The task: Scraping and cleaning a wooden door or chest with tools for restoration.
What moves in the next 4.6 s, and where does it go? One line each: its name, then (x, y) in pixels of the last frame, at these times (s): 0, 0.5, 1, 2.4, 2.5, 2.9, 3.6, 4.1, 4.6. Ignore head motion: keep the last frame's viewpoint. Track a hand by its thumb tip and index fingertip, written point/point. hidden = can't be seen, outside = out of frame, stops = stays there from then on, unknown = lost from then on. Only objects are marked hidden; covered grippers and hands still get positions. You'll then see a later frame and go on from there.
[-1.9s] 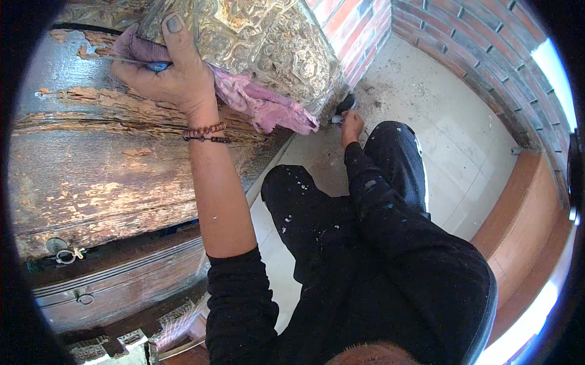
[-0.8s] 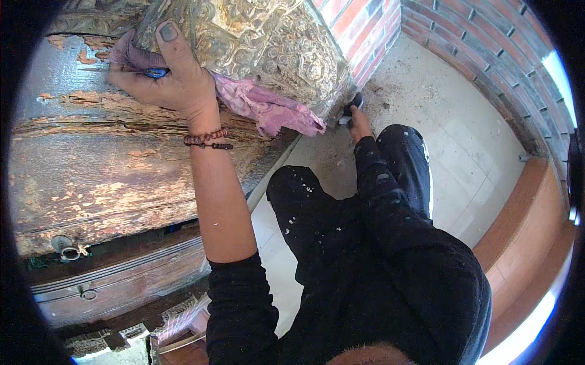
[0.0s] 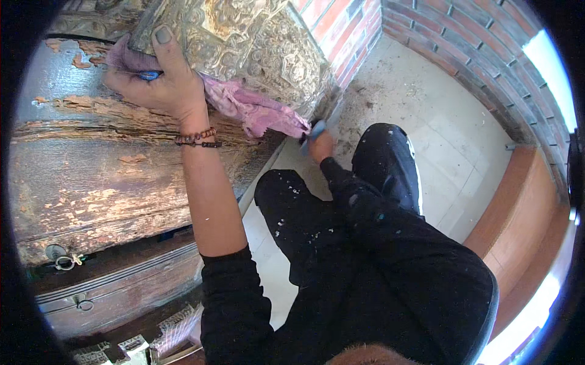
light blue scrub brush with black bristles: (314, 133) (306, 143) (330, 141) (298, 149) (308, 145) (344, 77) (340, 93) (321, 142) (343, 112)
metal scraper with blue handle: (139, 74) (136, 65) (168, 31) (133, 81) (134, 91) (106, 94) (75, 136) (88, 107) (84, 110)
pink patterned cloth: (247, 107) (252, 103) (286, 87) (249, 106) (243, 111) (256, 102) (246, 117) (250, 105) (251, 109)
left hand: (163, 27)/(126, 42) (169, 15)/(130, 32) outside (154, 36)/(120, 51) (148, 47)/(115, 62) (139, 52)/(112, 61) (122, 107)/(101, 101) (128, 75)/(118, 73) (127, 65)/(107, 70)
right hand: (307, 135)/(318, 134) (308, 137)/(314, 138) (333, 136)/(348, 125) (296, 156)/(304, 139) (308, 151)/(315, 138) (348, 80)/(352, 68) (342, 95)/(347, 89) (329, 147)/(326, 139) (340, 114)/(352, 104)

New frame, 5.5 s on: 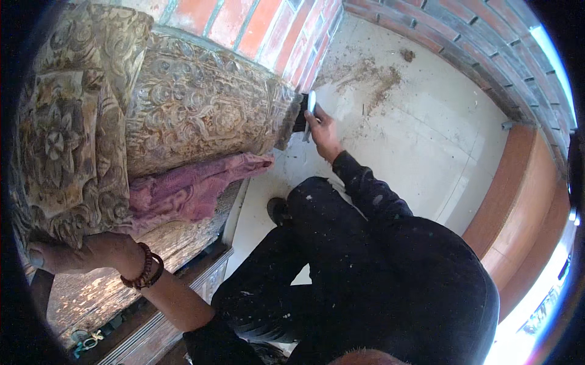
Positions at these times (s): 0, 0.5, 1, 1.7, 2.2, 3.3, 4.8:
light blue scrub brush with black bristles: (306, 113) (311, 119) (296, 145) (315, 117) (290, 155) (311, 94) (308, 101)
left hand: (43, 240)/(42, 227) (45, 233)/(40, 206) (47, 231)/(30, 217) (40, 249)/(39, 226) (54, 221)/(45, 196) (44, 243)/(36, 216) (45, 254)/(40, 227)
right hand: (307, 113)/(308, 106) (308, 120)/(314, 121) (296, 143)/(297, 147) (309, 122)/(314, 122) (303, 145)/(308, 134) (316, 102)/(313, 87) (311, 101)/(311, 90)

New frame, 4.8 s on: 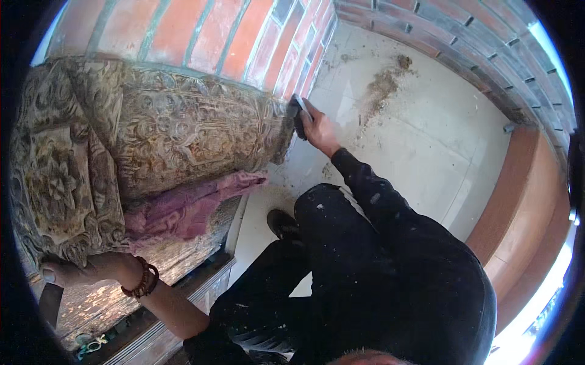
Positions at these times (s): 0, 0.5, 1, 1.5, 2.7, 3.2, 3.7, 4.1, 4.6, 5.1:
light blue scrub brush with black bristles: (300, 114) (299, 107) (312, 107) (331, 86) (257, 198) (144, 291) (78, 316) (87, 315) hidden hidden
metal scraper with blue handle: (51, 301) (52, 292) (48, 284) (48, 293) (265, 160) (314, 113) (339, 96) (336, 63) (350, 50) (352, 31)
pink patterned cloth: (181, 210) (184, 205) (185, 200) (182, 204) (305, 152) (181, 189) (171, 210) (176, 195) (183, 223) (206, 232)
left hand: (54, 267)/(48, 243) (51, 252)/(49, 233) (48, 248)/(52, 231) (51, 254)/(45, 232) (257, 194)/(264, 183) (189, 225)/(173, 217) (162, 223)/(146, 215) (147, 221)/(131, 213) (133, 205)/(117, 198) (127, 194)/(110, 189)
right hand: (303, 114)/(303, 103) (305, 114)/(305, 104) (321, 115)/(324, 104) (332, 99)/(333, 83) (270, 205)/(263, 185) (319, 125)/(326, 124) (342, 107)/(348, 107) (341, 75)/(343, 73) (361, 52)/(361, 50) (360, 31)/(362, 31)

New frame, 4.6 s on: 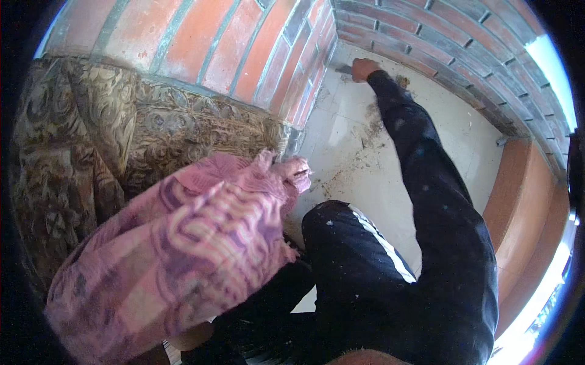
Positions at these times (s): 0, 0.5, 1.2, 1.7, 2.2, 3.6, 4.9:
light blue scrub brush with black bristles: hidden hidden hidden (84, 328) (87, 262) (225, 125) (250, 119)
metal scraper with blue handle: (346, 70) (348, 52) (358, 54) (373, 74) (384, 146) hidden hidden
pink patterned cloth: (183, 251) (207, 259) (212, 262) (174, 221) (178, 234) (91, 276) (119, 350)
left hand: (129, 232)/(111, 224) (121, 219)/(103, 213) (110, 232)/(93, 228) (116, 254)/(97, 244) (103, 229)/(41, 264) unknown
right hand: (357, 73)/(356, 70) (356, 51)/(358, 51) (370, 58)/(368, 57) (381, 86)/(385, 85) (391, 172)/(400, 143) (238, 136)/(240, 99) (263, 119)/(255, 86)

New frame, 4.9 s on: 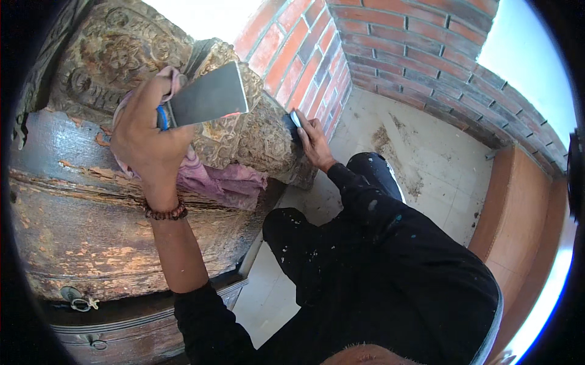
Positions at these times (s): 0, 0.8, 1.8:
light blue scrub brush with black bristles: (293, 126) (265, 89) (262, 4)
metal scraper with blue handle: (199, 99) (167, 134) (181, 131)
pink patterned cloth: (210, 178) (205, 154) (172, 110)
left hand: (183, 86)/(173, 83) (161, 94)/(150, 107) (164, 96)/(155, 112)
right hand: (301, 127)/(298, 107) (272, 96)/(267, 69) (267, 13)/outside

